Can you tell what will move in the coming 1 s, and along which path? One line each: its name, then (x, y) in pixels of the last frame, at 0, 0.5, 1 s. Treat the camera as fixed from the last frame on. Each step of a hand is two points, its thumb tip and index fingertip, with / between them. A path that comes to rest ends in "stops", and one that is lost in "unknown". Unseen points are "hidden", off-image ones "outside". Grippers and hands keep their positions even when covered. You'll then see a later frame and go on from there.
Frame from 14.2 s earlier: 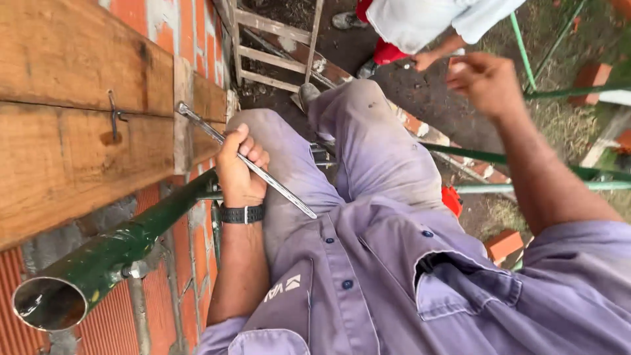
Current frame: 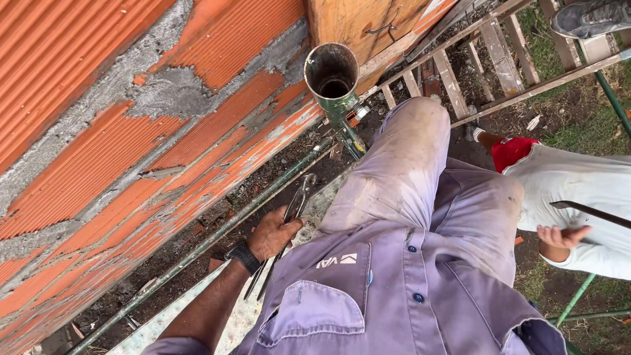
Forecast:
metal pincers: (284, 232) (379, 173) (449, 214)
left hand: (303, 219)/(295, 225) (388, 167)/(381, 178) (453, 225)/(461, 215)

